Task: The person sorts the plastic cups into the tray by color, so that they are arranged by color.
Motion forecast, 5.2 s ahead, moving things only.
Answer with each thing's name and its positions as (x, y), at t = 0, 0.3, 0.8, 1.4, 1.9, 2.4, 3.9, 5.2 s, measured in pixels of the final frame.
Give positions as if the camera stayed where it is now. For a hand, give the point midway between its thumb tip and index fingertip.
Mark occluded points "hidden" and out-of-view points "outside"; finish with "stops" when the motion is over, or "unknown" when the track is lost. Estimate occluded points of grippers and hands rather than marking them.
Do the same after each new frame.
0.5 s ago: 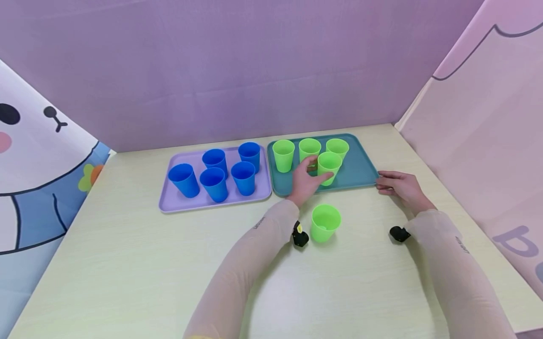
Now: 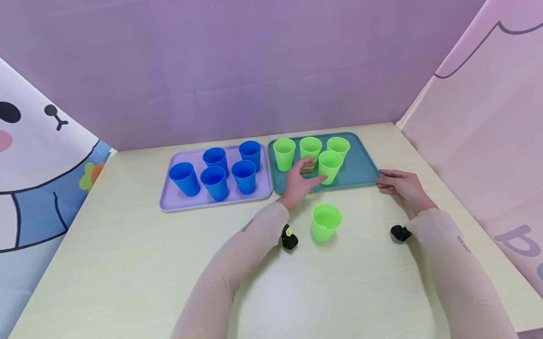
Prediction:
green plastic cup: (326, 222) (326, 222) (326, 222) (326, 222) (327, 221) (328, 221) (298, 172) (298, 173)
left hand: (320, 167) (322, 173) (319, 188) (317, 211) (321, 217) (323, 216) (295, 167) (294, 168)

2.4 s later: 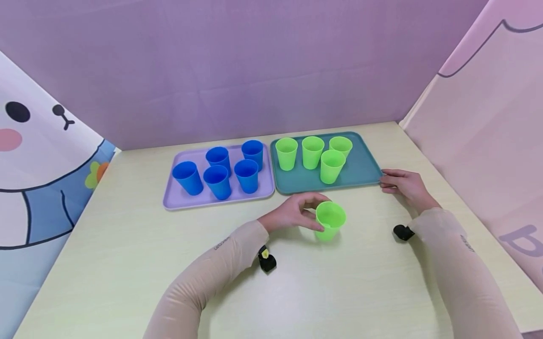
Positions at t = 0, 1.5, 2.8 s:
green plastic cup: (330, 220) (300, 171) (300, 172)
left hand: (325, 215) (297, 166) (296, 167)

